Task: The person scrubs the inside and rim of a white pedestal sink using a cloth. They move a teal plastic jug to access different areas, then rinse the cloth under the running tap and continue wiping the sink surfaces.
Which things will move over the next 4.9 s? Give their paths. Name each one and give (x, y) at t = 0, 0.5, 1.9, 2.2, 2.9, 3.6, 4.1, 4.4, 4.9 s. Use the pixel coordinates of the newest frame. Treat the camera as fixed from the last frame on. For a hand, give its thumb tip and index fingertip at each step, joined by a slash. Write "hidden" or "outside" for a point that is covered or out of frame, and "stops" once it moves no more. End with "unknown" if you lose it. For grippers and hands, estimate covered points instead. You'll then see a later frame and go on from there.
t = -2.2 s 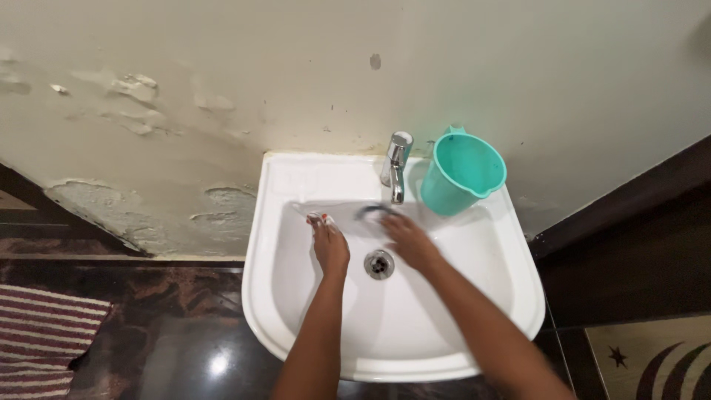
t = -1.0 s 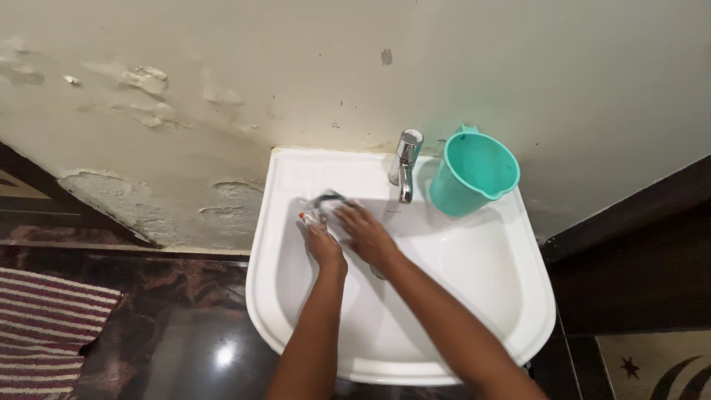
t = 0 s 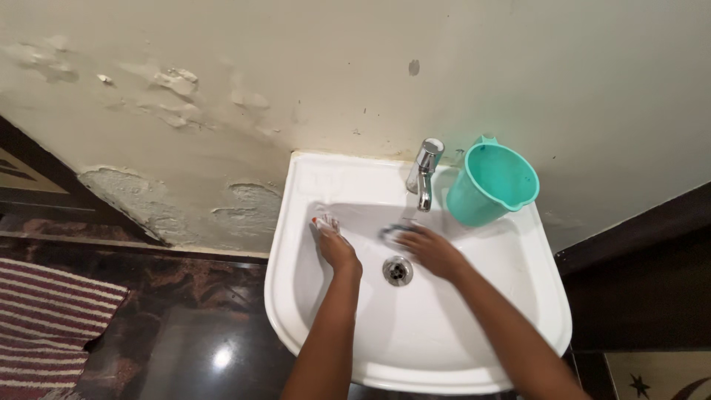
teal plastic jug: (491, 183) (491, 183) (491, 183) (491, 183) (491, 183) (491, 183) (490, 189) (490, 185) (400, 160)
small soapy dark scrubbing cloth: (397, 234) (376, 212) (385, 190) (323, 174) (373, 194) (410, 218) (450, 234) (457, 229) (460, 216)
left hand: (319, 224)/(321, 218) (342, 216)/(332, 195) (322, 204)/(310, 186) (322, 201)/(309, 183) (330, 207)/(320, 190) (351, 225)/(337, 207) (461, 225)/(461, 200) (468, 205)/(473, 195) (367, 184)/(375, 175)
right hand: (407, 261)/(399, 239) (376, 243)/(375, 224) (360, 205)/(373, 195) (308, 197)/(309, 178) (373, 217)/(364, 198) (421, 244)/(409, 226) (438, 246)/(438, 225) (450, 240)/(447, 230) (460, 236)/(455, 220)

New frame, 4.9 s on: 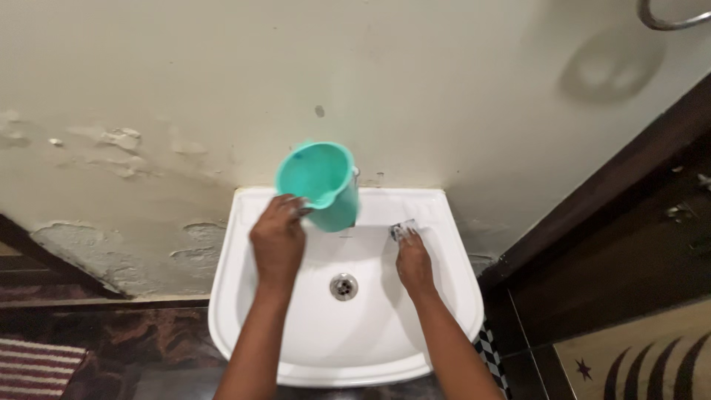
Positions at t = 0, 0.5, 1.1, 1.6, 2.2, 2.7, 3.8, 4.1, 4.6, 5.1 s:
teal plastic jug: (320, 186) (268, 191) stops
small soapy dark scrubbing cloth: (403, 231) (399, 222) (370, 221) (395, 203) (402, 214) (372, 212) (411, 216) (373, 206) stops
left hand: (297, 209)/(303, 201) (269, 216)/(262, 200) (358, 209)/(348, 216) (356, 207)/(347, 218) (355, 209)/(343, 218) (354, 207)/(343, 217) (355, 210)/(345, 220) stops
right hand: (406, 249)/(400, 235) (405, 238)/(402, 219) (355, 244)/(356, 220) (385, 218)/(388, 204) (395, 223)/(398, 212) (363, 233)/(359, 214) (400, 225)/(406, 213) (358, 230)/(359, 218) (356, 231)/(359, 210) (357, 234)/(359, 211)

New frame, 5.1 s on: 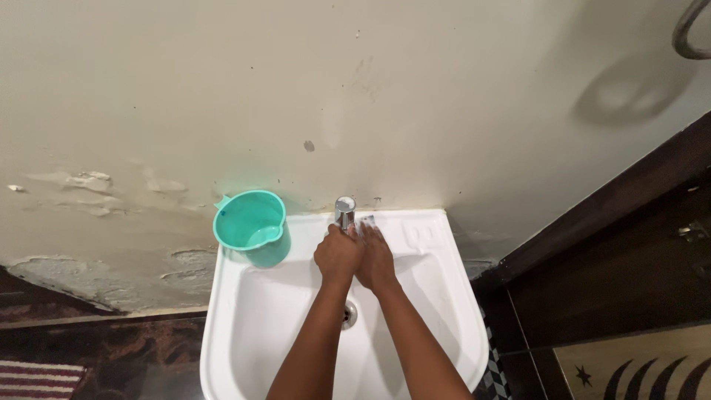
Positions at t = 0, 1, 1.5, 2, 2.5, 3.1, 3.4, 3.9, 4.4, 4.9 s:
small soapy dark scrubbing cloth: (368, 223) (370, 229) (376, 234) (373, 243) (374, 245) (374, 239) (379, 219) (369, 218) (423, 226) (429, 228)
right hand: (351, 250)/(353, 225) (350, 255)/(356, 229) (366, 255)/(363, 235) (379, 246)/(377, 249) (379, 249)/(376, 252) (375, 247)/(367, 241) (371, 242)/(373, 221) (355, 247)/(359, 225) (392, 239)/(418, 225) (392, 243)/(426, 224)

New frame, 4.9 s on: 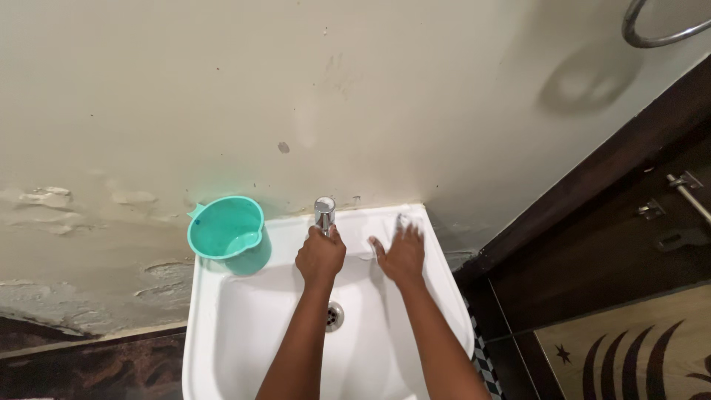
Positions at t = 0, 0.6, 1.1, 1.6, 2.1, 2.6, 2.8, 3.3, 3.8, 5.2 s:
small soapy dark scrubbing cloth: (407, 226) (414, 233) (414, 232) (412, 233) (412, 233) (401, 225) (354, 245) (349, 233) stops
right hand: (371, 243)/(403, 221) (380, 248)/(412, 224) (385, 242)/(412, 224) (379, 246)/(410, 223) (380, 245)/(410, 225) (374, 229)/(397, 218) (343, 265)/(347, 245) (333, 252)/(340, 234) (334, 259)/(335, 235) (352, 241)/(349, 242)

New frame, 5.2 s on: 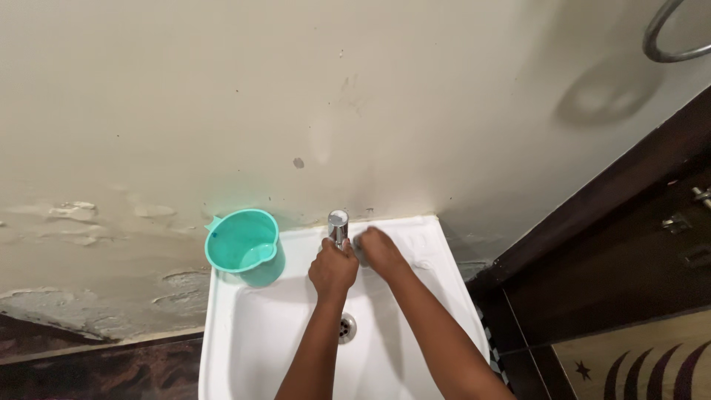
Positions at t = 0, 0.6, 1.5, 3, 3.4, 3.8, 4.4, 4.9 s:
small soapy dark scrubbing cloth: (361, 243) (381, 228) (419, 238) (444, 264) (434, 230) (453, 287) (460, 299) (437, 255)
left hand: (348, 242)/(335, 249) (346, 241)/(333, 248) (389, 266)/(385, 243) (405, 256)/(406, 232) (407, 255)/(406, 230) (408, 256)/(406, 232) (408, 255)/(406, 230) (399, 239)/(402, 220)
right hand: (365, 249)/(362, 249) (368, 248)/(371, 229) (411, 246)/(414, 241) (432, 259)/(446, 259) (421, 229)/(432, 228) (441, 283)/(448, 281) (446, 294)/(455, 292) (427, 250)/(440, 252)

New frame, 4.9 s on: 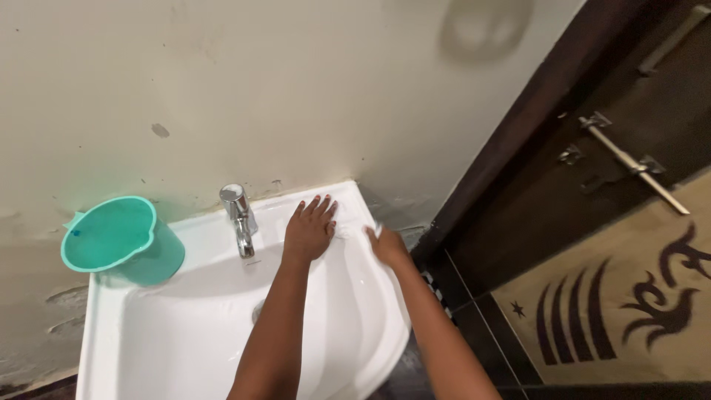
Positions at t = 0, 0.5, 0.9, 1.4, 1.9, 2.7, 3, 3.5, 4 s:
small soapy dark scrubbing cloth: (378, 232) (390, 252) (400, 276) (399, 267) (408, 278) (318, 341) (265, 378) (286, 389) (200, 392)
left hand: (332, 222)/(333, 202) (377, 254)/(373, 227) (389, 290)/(386, 259) (395, 309)/(388, 276) (386, 339)/(383, 317) (249, 392)/(248, 371) outside/(198, 376) (183, 391)/(178, 366) (170, 385)/(147, 359)
right hand: (366, 228)/(382, 228) (384, 249)/(390, 248) (394, 273)/(401, 267) (395, 263)/(403, 260) (398, 277)/(418, 280) (308, 332)/(309, 339) (263, 355)/(253, 359) outside/(280, 387) (211, 397)/(206, 395)

